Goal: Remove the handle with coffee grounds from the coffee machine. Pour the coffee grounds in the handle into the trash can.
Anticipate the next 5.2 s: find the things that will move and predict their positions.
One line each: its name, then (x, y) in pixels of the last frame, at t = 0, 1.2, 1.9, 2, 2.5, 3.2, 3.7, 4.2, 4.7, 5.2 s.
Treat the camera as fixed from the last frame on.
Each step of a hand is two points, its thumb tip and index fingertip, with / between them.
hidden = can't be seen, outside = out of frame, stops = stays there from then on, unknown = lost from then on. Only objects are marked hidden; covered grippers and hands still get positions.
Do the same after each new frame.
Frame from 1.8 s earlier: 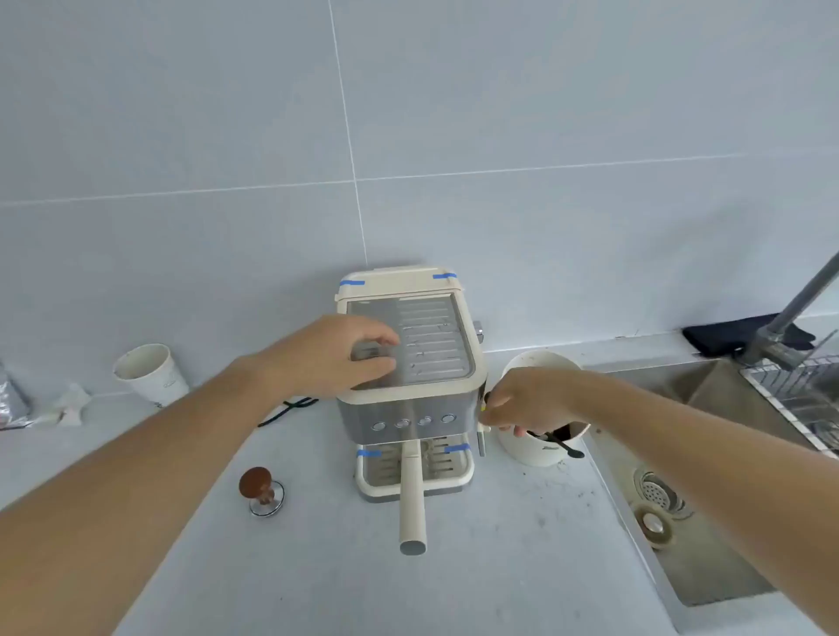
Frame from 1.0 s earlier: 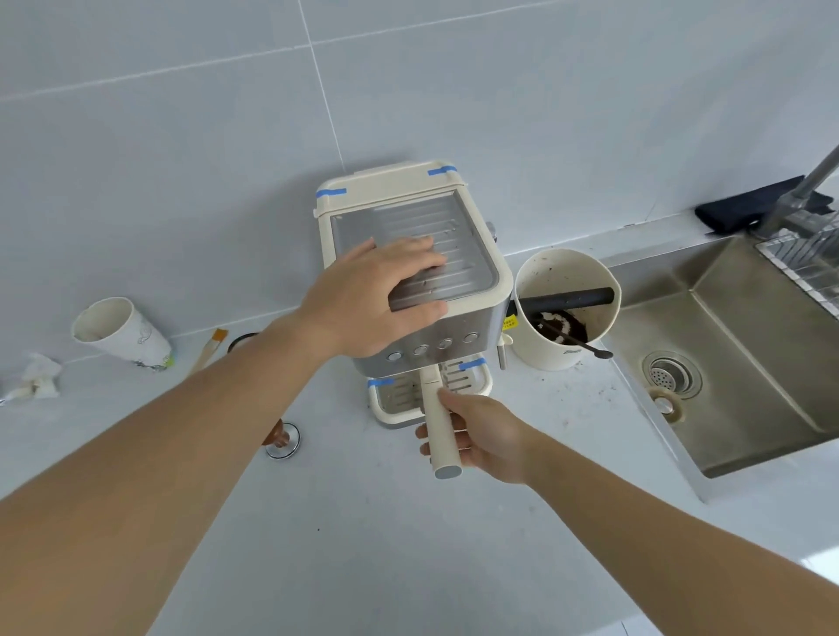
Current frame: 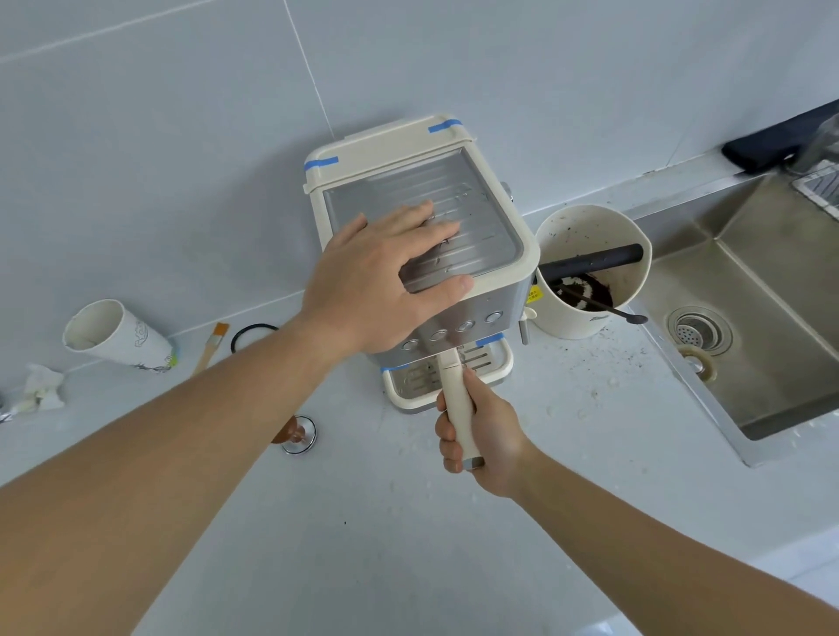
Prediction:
cream-handled portafilter: (455, 391) (407, 395) (384, 390) (391, 394) (446, 438) (608, 478) (776, 413) (795, 276) (715, 236) (680, 234)
left hand: (466, 276)/(458, 217) (464, 274)/(456, 217) (462, 274)/(455, 217) (463, 273)/(456, 219) (458, 273)/(455, 218) (462, 267)/(452, 221) (525, 214)/(491, 201) (527, 203)/(496, 198) (513, 203)/(479, 177) (515, 202)/(477, 174)
right hand: (462, 373)/(443, 414) (397, 389)/(389, 392) (370, 383)/(366, 384) (375, 390)/(371, 390) (425, 448)/(419, 453) (581, 487)/(556, 493) (724, 419)/(656, 429) (748, 300)/(688, 306) (682, 261)/(672, 273) (664, 277)/(648, 255)

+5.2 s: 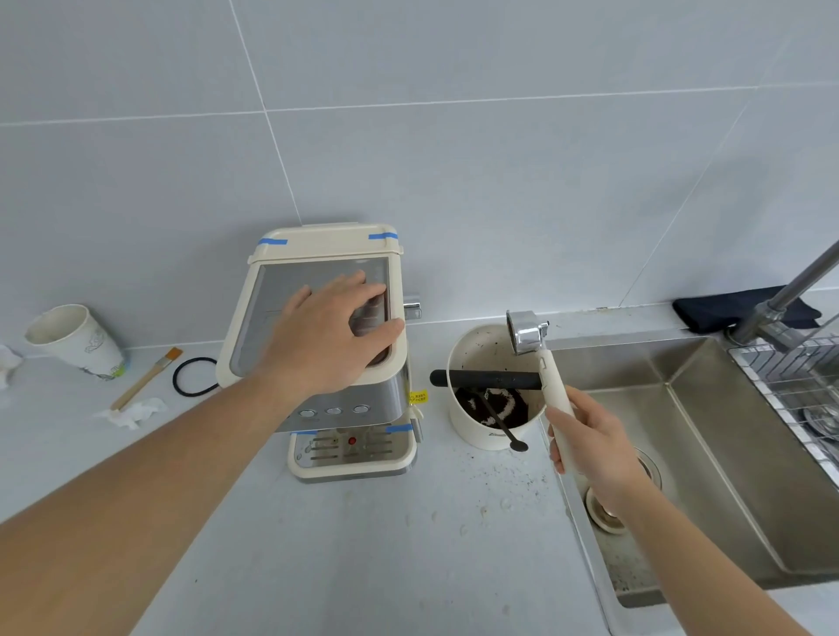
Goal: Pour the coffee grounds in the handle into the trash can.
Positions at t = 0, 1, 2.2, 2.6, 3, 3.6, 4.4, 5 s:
cream-handled portafilter: (549, 378) (526, 385) (527, 387) (530, 382) (525, 384) (548, 375) (535, 380) (653, 372)
left hand: (398, 316)/(384, 284) (397, 318)/(384, 286) (397, 318)/(384, 284) (399, 317)/(385, 289) (399, 318)/(384, 286) (397, 317)/(386, 284) (396, 316)/(383, 309) (531, 345)/(536, 335)
right hand: (548, 412)/(543, 387) (533, 423)/(540, 387) (532, 426)/(542, 392) (536, 422)/(546, 386) (533, 423)/(541, 388) (547, 411)/(552, 388) (525, 410)/(517, 401) (659, 405)/(623, 406)

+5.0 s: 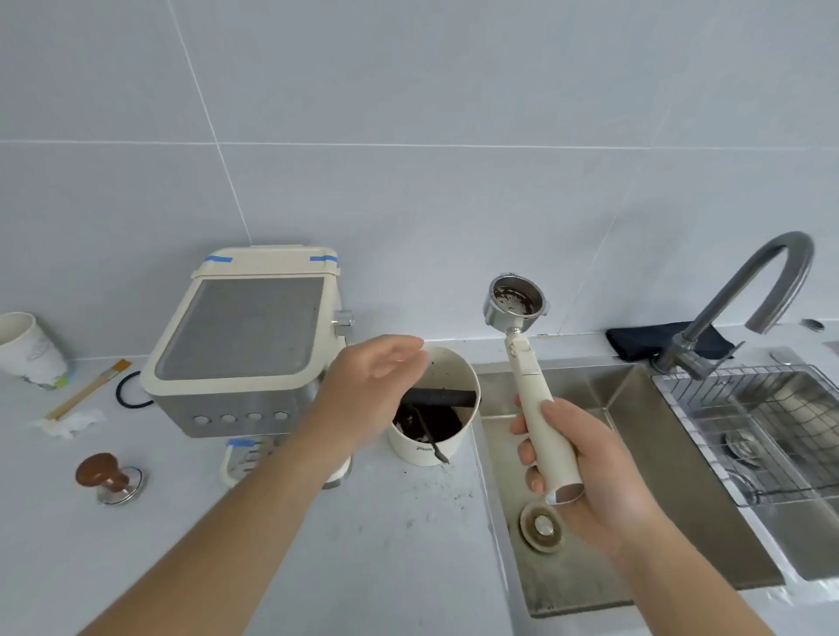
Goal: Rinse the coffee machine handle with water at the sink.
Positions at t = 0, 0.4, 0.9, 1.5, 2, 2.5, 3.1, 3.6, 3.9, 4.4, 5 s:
cream-handled portafilter: (531, 383) (651, 391) (701, 405) (686, 422) (687, 421) (691, 428) (692, 432) (702, 434) (693, 431) (693, 426) (693, 413)
left hand: (428, 356)/(435, 348) (605, 374)/(619, 380) (693, 393)/(699, 390) (684, 413)/(696, 409) (683, 418)/(700, 407) (691, 424)/(703, 415) (693, 425)/(699, 417) (704, 420)/(711, 426) (698, 417)/(702, 422) (697, 415)/(708, 405) (688, 407)/(709, 387)
right hand: (532, 410)/(509, 413) (654, 423)/(645, 423) (725, 433)/(694, 427) (763, 359)/(755, 348) (742, 342)/(733, 337) (747, 349)/(741, 351) stops

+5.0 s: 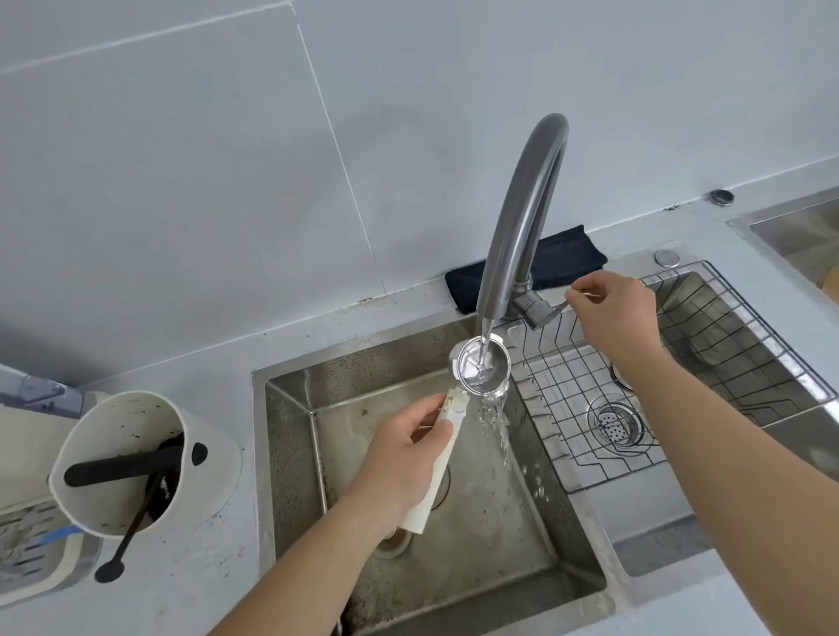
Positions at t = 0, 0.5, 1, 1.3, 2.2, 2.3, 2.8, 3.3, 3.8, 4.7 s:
cream-handled portafilter: (447, 430) (469, 413) (482, 448) (459, 458) (434, 435) (441, 428) (467, 405) (481, 390) (479, 394) (447, 455)
left hand: (451, 417)/(467, 390) (477, 397)/(492, 376) (487, 431)/(502, 420) (466, 439)/(479, 436) (442, 421)/(453, 393) (447, 416)/(459, 388) (470, 392)/(474, 372) (484, 371)/(493, 361) (486, 372)/(505, 383) (460, 433)/(484, 429)

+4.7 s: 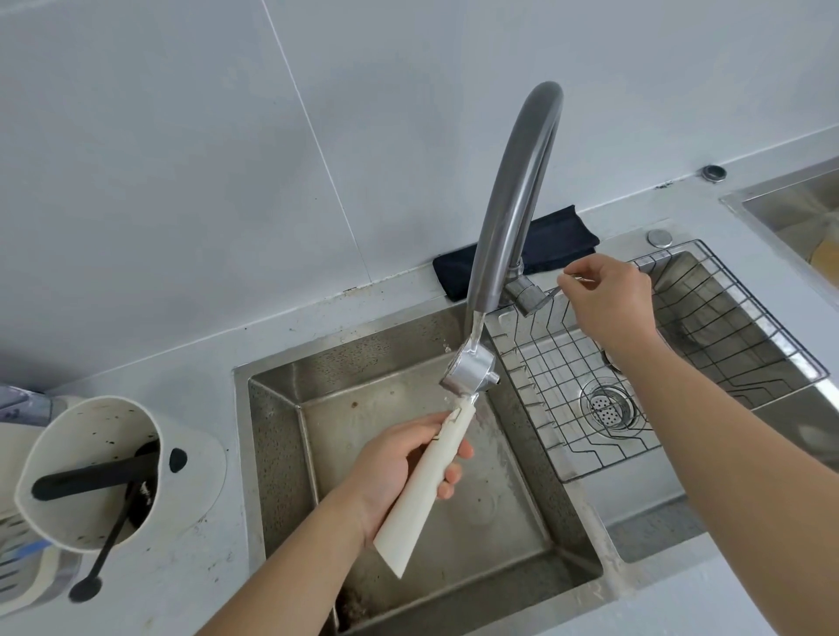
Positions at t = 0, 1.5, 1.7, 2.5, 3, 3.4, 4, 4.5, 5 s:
cream-handled portafilter: (439, 452) (430, 427) (444, 413) (459, 396) (451, 400) (445, 443) (411, 441) (376, 415) (359, 411)
left hand: (452, 430)/(477, 424) (443, 412)/(453, 387) (453, 398)/(463, 374) (465, 374)/(476, 363) (456, 376)/(468, 375) (457, 423)/(472, 412) (425, 428)/(432, 397) (392, 416)/(396, 378) (375, 414)/(373, 374)

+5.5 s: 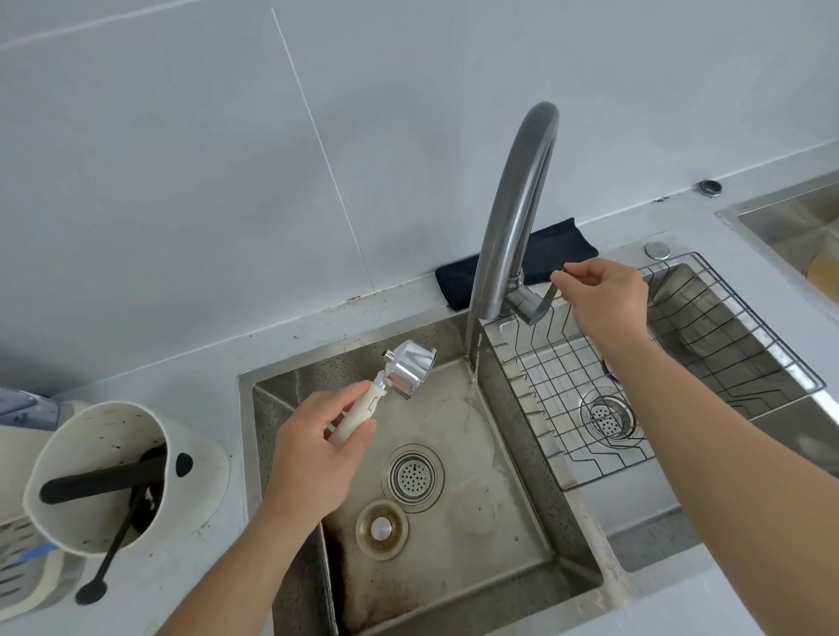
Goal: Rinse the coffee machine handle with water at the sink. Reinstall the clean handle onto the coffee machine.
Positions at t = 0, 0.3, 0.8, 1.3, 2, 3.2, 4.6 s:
cream-handled portafilter: (357, 416) (355, 419) (354, 445) (353, 480) (310, 536) outside outside
left hand: (371, 422)/(371, 381) (371, 424)/(373, 383) (359, 429)/(361, 398) (355, 449)/(363, 431) (315, 496)/(322, 473) outside outside
right hand: (558, 269)/(560, 269) (558, 270)/(563, 269) (563, 277)/(565, 267) (529, 369)/(518, 367) (290, 625)/(312, 571) outside outside

